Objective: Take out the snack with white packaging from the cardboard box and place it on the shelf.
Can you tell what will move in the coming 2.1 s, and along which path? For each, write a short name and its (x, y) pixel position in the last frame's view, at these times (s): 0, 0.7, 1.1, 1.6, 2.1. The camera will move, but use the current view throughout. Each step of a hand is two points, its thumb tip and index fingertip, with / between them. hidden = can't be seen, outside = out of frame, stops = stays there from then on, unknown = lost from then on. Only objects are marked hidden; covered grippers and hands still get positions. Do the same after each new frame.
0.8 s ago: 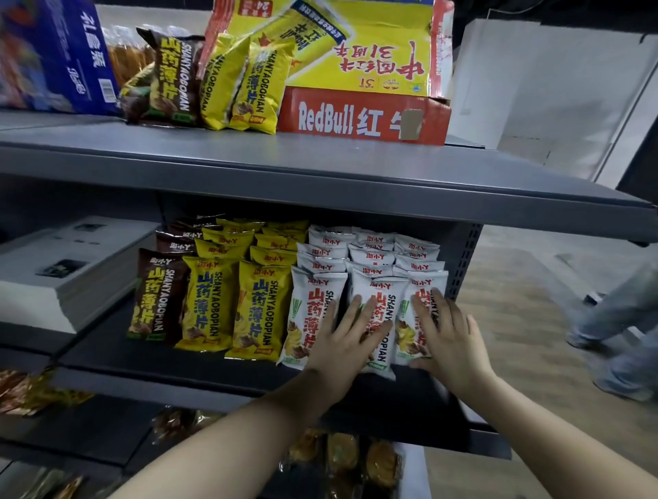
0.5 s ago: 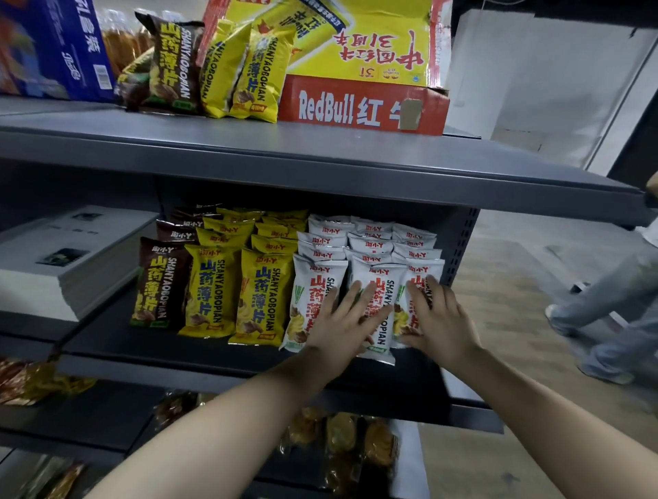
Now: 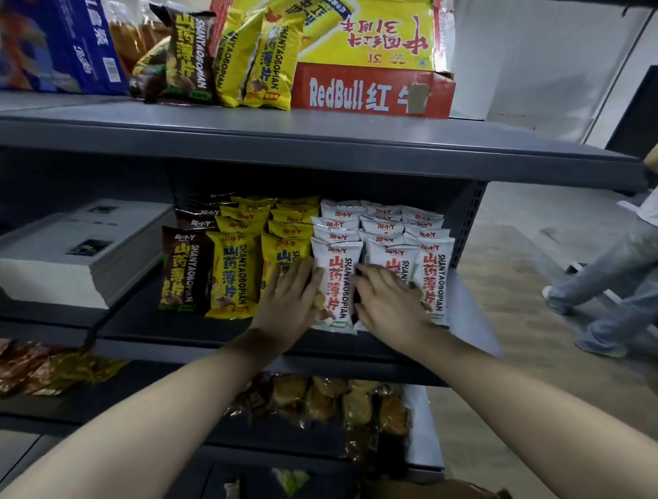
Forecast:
left hand: (318, 307)/(314, 269) (241, 305)/(244, 255) (244, 312)/(248, 258) (210, 276)/(176, 238) (209, 272)/(185, 234)
right hand: (363, 310)/(358, 280) (269, 308)/(267, 252) (275, 312)/(276, 260) (229, 305)/(211, 263) (213, 294)/(213, 252)

